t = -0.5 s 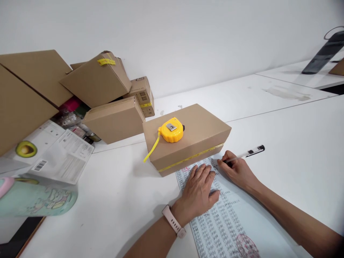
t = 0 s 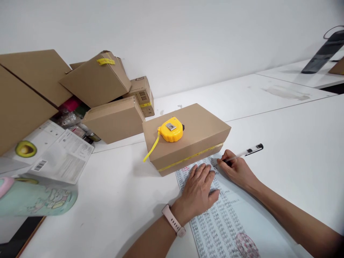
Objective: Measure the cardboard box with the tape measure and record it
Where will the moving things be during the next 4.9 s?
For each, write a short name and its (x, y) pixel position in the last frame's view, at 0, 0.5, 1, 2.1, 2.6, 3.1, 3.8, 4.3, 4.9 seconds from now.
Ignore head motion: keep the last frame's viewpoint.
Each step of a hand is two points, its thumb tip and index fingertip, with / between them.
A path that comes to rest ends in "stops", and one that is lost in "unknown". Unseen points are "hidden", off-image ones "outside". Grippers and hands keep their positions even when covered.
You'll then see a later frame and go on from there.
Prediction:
yellow tape measure: (172, 130) (172, 130) (172, 130) (190, 141) (113, 148) (133, 139) (145, 160) (225, 215) (206, 166)
black and white pen: (242, 154) (243, 153) (241, 181) (220, 184) stops
right hand: (216, 160)/(224, 164) (217, 160)/(224, 164) (231, 162)/(221, 161) (228, 121)/(224, 149) (215, 104)/(218, 111) (201, 113)/(206, 118) (203, 98)/(212, 107) (209, 87)/(197, 104) (185, 117)/(173, 109)

